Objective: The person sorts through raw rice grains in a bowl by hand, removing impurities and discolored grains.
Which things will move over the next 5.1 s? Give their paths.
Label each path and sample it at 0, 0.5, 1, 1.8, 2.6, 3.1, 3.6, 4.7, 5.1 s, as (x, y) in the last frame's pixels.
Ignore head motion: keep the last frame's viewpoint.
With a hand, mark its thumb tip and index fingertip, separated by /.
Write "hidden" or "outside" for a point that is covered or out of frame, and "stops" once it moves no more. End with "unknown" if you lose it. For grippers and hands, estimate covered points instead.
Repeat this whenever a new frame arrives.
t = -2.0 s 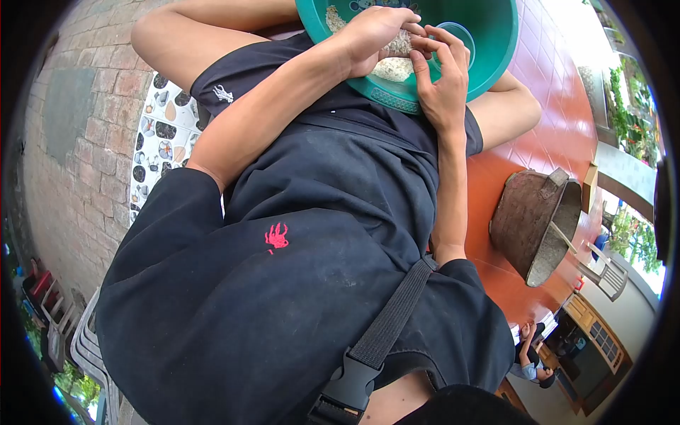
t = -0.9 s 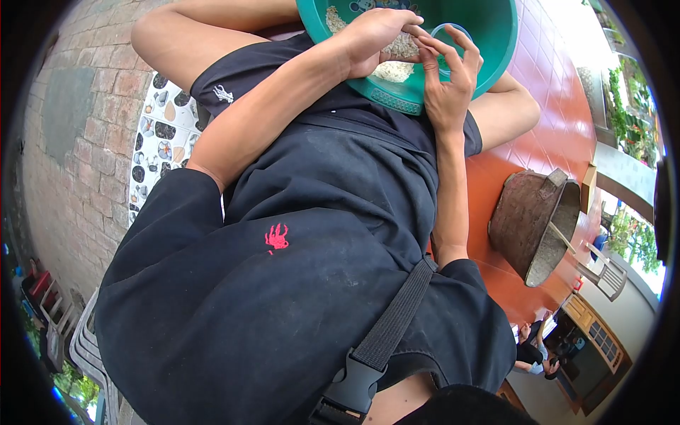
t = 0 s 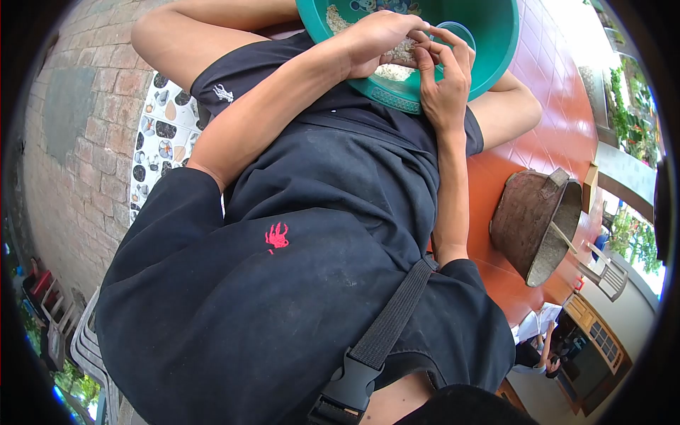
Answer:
right hand: (415, 49)/(419, 44) (425, 45)/(425, 45) (477, 51)/(480, 43) (409, 56)/(414, 47) (448, 46)/(451, 44) (430, 54)/(432, 47) (423, 52)/(427, 48) (476, 56)/(473, 55) (415, 54)/(420, 46)

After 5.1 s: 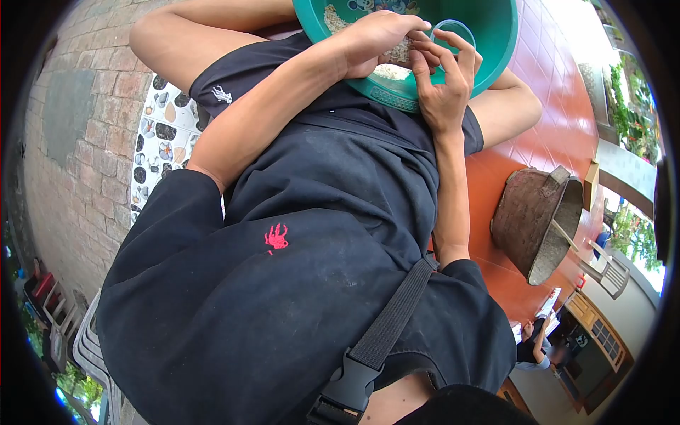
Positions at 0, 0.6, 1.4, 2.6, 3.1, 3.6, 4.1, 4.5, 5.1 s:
right hand: (413, 53)/(418, 44) (415, 50)/(420, 45) (414, 55)/(421, 47) (419, 54)/(423, 48) (413, 56)/(419, 47) (453, 49)/(456, 44) (416, 54)/(422, 46) (416, 53)/(421, 48) (423, 54)/(427, 49)

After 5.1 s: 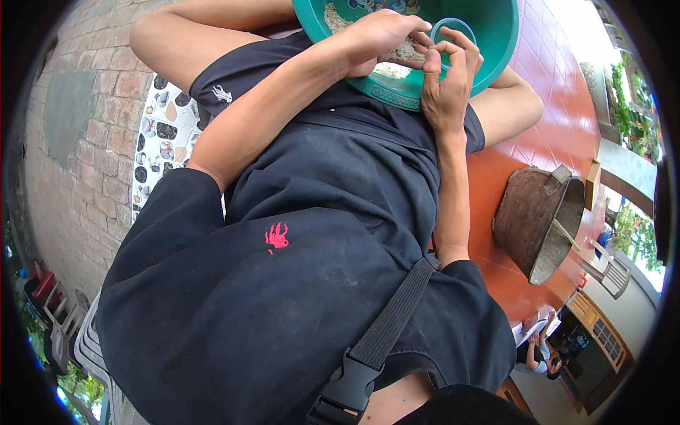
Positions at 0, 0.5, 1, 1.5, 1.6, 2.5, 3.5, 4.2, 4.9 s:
left hand: (429, 23)/(435, 43) (418, 16)/(430, 41) (416, 18)/(427, 42) (425, 22)/(433, 45) (423, 22)/(433, 46) (423, 12)/(438, 42) (426, 16)/(434, 40) (428, 21)/(435, 44) (430, 27)/(436, 50)
right hand: (424, 52)/(427, 48) (440, 46)/(440, 41) (420, 50)/(423, 43) (421, 57)/(424, 47) (421, 57)/(425, 47) (459, 48)/(466, 40) (422, 51)/(428, 47) (437, 48)/(437, 43) (418, 56)/(421, 49)

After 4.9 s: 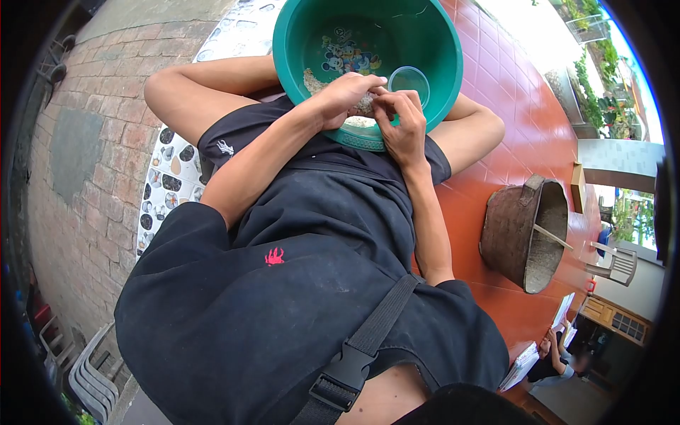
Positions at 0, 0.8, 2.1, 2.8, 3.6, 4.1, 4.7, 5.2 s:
right hand: (376, 105)/(377, 99) (375, 104)/(377, 99) (395, 95)/(396, 90) (371, 112)/(375, 98) (375, 109)/(383, 96) (365, 113)/(373, 93) (363, 112)/(372, 100) (372, 105)/(374, 98)

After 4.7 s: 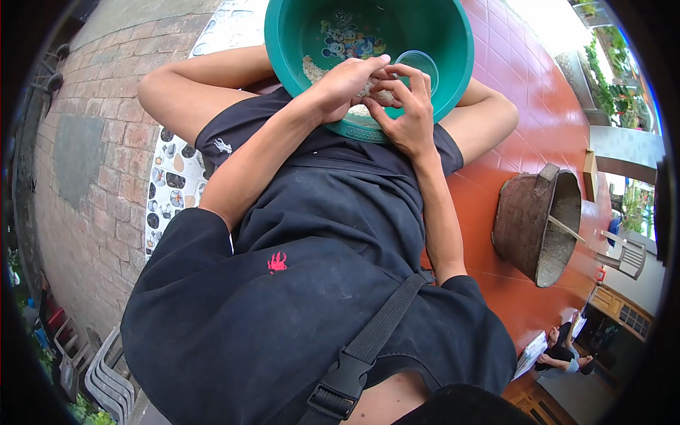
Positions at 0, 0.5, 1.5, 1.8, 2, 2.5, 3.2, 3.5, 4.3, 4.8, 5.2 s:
right hand: (368, 101)/(377, 88) (377, 94)/(379, 86) (414, 75)/(422, 65) (389, 87)/(394, 80) (376, 97)/(379, 86) (379, 94)/(381, 87) (384, 88)/(386, 81) (386, 86)/(390, 81) (376, 96)/(372, 83) (381, 92)/(381, 85) (378, 94)/(384, 84)

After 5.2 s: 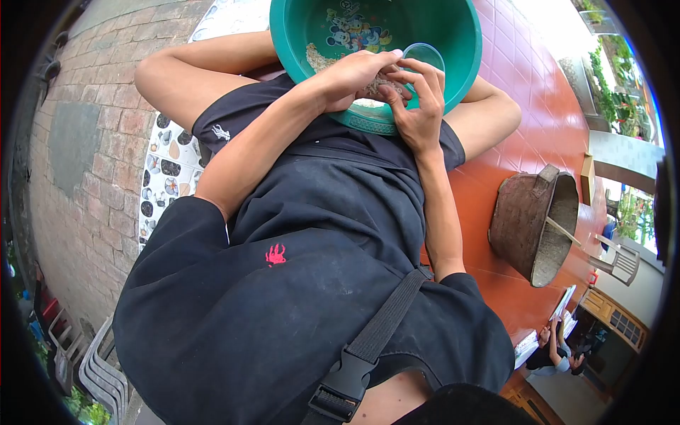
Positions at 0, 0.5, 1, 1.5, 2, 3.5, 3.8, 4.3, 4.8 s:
left hand: (399, 50)/(407, 75) (400, 53)/(405, 77) (398, 50)/(406, 78) (393, 47)/(403, 73) (395, 48)/(402, 72) (388, 40)/(400, 70) stops
right hand: (385, 85)/(392, 75) (383, 90)/(386, 79) (409, 73)/(411, 67) (384, 86)/(390, 75) (389, 82)/(391, 74) (376, 95)/(376, 85) (373, 95)/(377, 84) (378, 92)/(382, 84) (395, 79)/(398, 73)

